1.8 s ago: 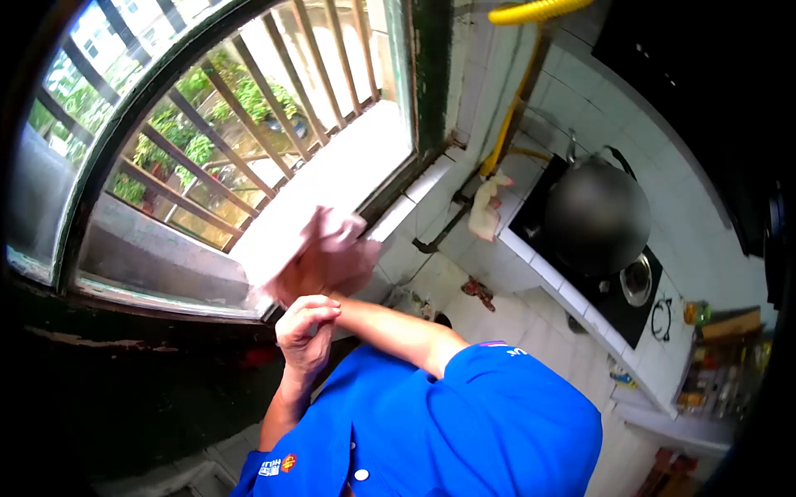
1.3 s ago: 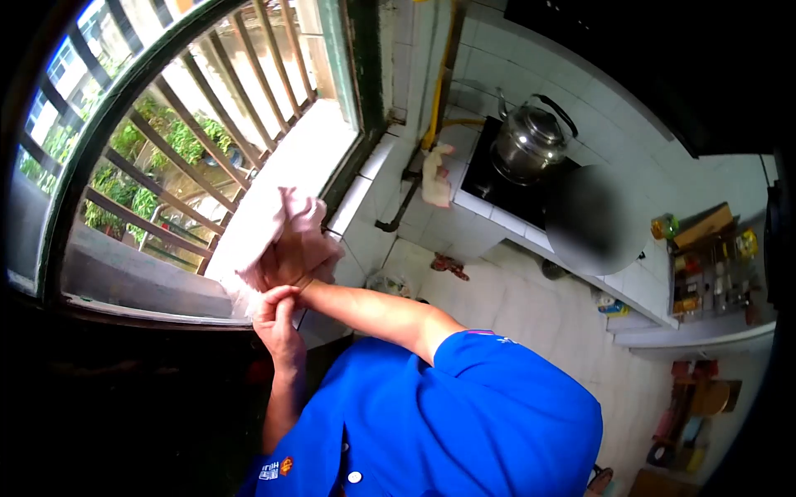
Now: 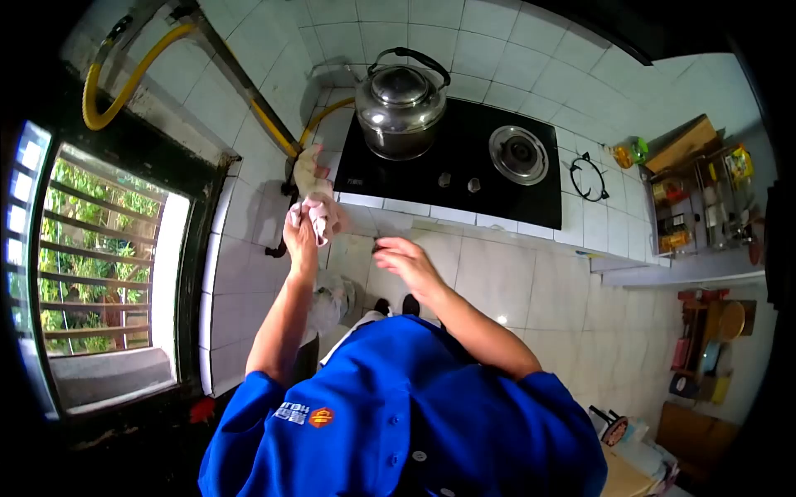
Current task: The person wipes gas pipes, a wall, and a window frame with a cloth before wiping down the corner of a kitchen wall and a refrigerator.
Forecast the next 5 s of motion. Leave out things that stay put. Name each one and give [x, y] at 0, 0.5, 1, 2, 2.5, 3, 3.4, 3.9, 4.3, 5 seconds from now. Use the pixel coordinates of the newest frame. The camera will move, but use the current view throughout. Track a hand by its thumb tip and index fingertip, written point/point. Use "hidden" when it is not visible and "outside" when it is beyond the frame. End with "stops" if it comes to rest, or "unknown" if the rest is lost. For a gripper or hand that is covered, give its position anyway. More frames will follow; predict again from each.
pink cloth: [318, 216] [364, 167] [419, 184] [507, 203] [594, 230] [676, 296] [705, 318] [720, 331] [728, 331] [752, 310]
left hand: [307, 207]/[310, 205] [388, 185]/[384, 176] [433, 203]/[427, 196] [490, 216]/[479, 212] [589, 208]/[586, 209] [672, 270]/[666, 275] [717, 267]/[718, 271] [732, 306]/[728, 309] [739, 318]/[736, 320] [743, 316]/[751, 316]
right hand: [382, 255]/[378, 244] [462, 269]/[461, 266] [474, 256]/[474, 252] [507, 214]/[506, 201] [607, 239]/[599, 231] [688, 307]/[685, 298] [706, 331]/[708, 320] [722, 325]/[719, 318] [730, 319]/[727, 314] [757, 301]/[759, 295]

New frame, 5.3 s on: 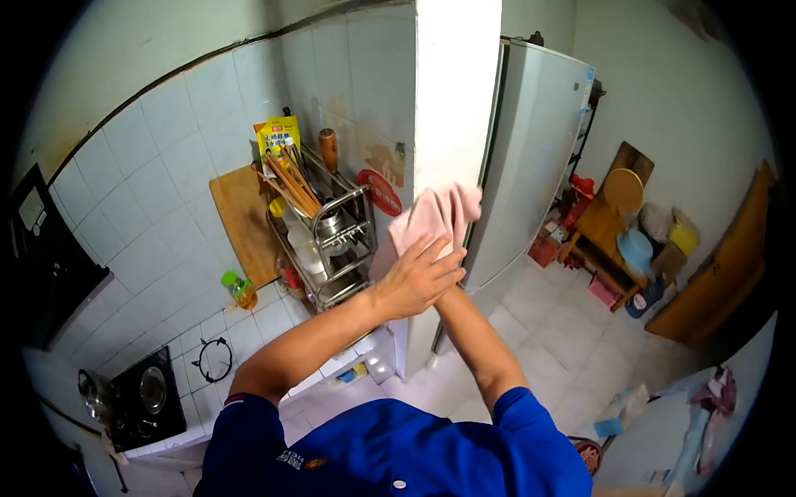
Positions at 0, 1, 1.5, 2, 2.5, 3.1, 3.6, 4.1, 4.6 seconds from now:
pink cloth: [429, 226] [458, 118] [463, 50] outside outside outside [487, 24] [483, 161] [485, 185]
left hand: [443, 291]/[461, 272] [490, 167]/[503, 128] [507, 94]/[496, 74] outside outside outside [490, 43]/[483, 22] [477, 196]/[487, 151] [474, 224]/[472, 203]

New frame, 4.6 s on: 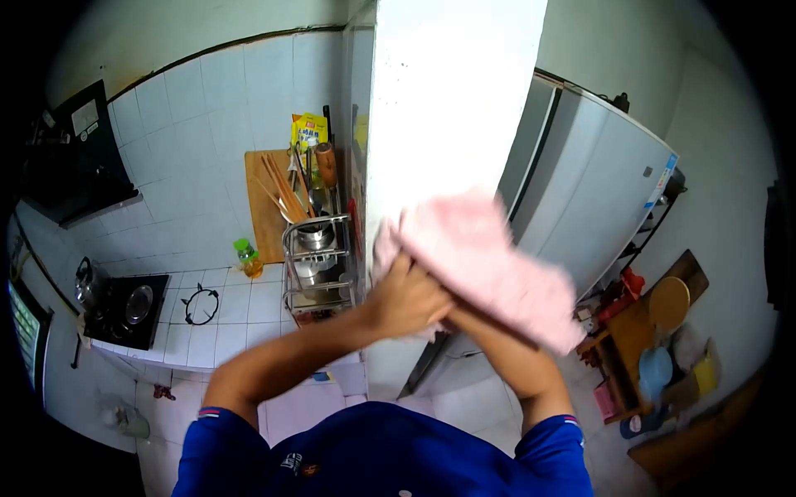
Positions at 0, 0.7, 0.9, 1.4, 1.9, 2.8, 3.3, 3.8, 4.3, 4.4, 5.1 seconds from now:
pink cloth: [473, 263] [435, 274] [442, 130] [419, 177] [353, 189] [343, 217] [387, 249] [413, 263] [401, 262] [399, 252] [345, 255]
left hand: [446, 302]/[452, 278] [435, 318]/[445, 292] [470, 208]/[473, 162] [429, 233]/[438, 188] [355, 209]/[364, 160] [378, 224]/[375, 181] [398, 294]/[415, 272] [420, 283]/[437, 255] [408, 291]/[427, 261] [407, 289]/[426, 258] [268, 169]/[283, 159]
right hand: [434, 234]/[430, 210] [409, 251]/[406, 215] [391, 150]/[392, 96] [382, 195]/[380, 133] [375, 192]/[378, 144] [358, 226]/[344, 164] [362, 221]/[381, 175] [415, 175]/[382, 176] [457, 204]/[401, 198] [423, 220]/[368, 237] [365, 240]/[377, 221]

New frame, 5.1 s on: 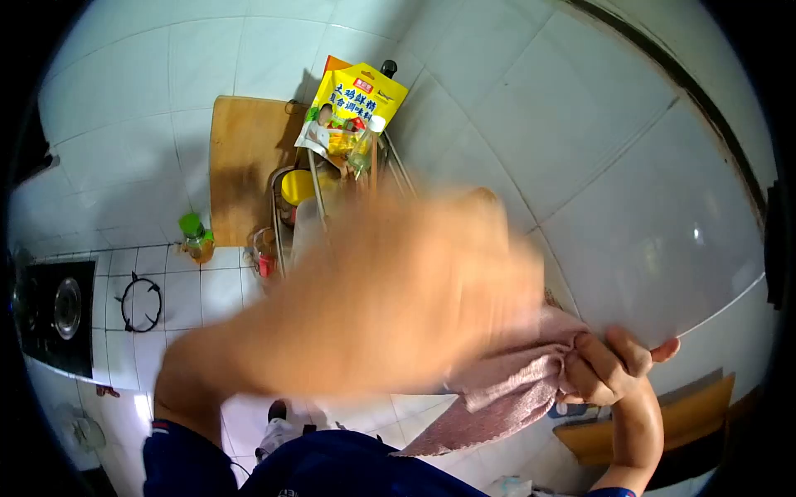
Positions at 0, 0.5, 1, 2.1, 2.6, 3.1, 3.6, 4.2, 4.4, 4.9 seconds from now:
pink cloth: [510, 388] [488, 354] [487, 351] [492, 354] [492, 356] [491, 355] [518, 358] [586, 343] [650, 298] [675, 309]
left hand: [511, 330]/[524, 290] [502, 87]/[490, 80] [503, 74]/[495, 73] [511, 69]/[496, 74] [510, 70]/[494, 72] [510, 77]/[496, 68] [536, 403]/[563, 359] [610, 373]/[640, 306] [667, 317]/[706, 245] [686, 332]/[733, 288]
right hand: [551, 381]/[573, 365] [551, 366]/[573, 362] [556, 360]/[575, 360] [555, 372]/[574, 362] [556, 378]/[575, 366] [558, 377]/[572, 358] [555, 373]/[572, 350] [578, 423]/[650, 385] [575, 423]/[661, 375] [590, 428]/[684, 373]

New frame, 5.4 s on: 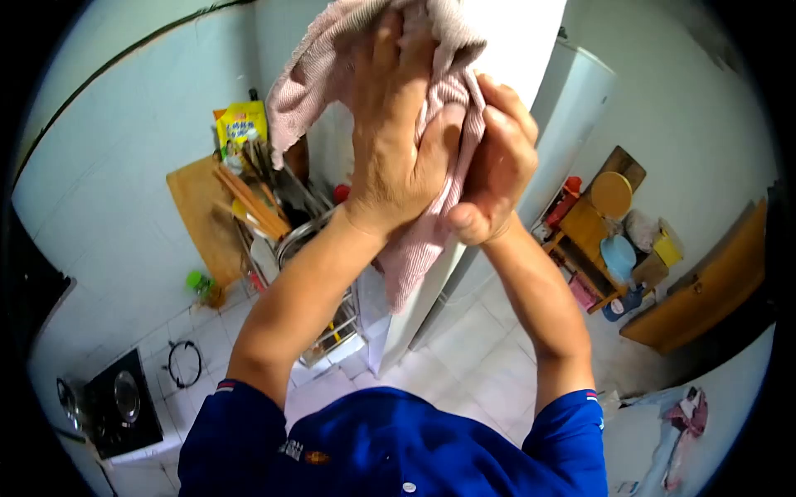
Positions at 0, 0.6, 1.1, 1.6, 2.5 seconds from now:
pink cloth: [398, 106] [358, 244] [371, 287] [418, 329] [375, 307]
left hand: [453, 111]/[429, 34] [425, 297]/[415, 266] [408, 318]/[391, 288] [434, 336]/[433, 312] [391, 315]/[391, 304]
right hand: [445, 233]/[489, 110] [411, 196]/[391, 171] [402, 204]/[396, 179] [410, 195]/[401, 178] [429, 182]/[425, 161]

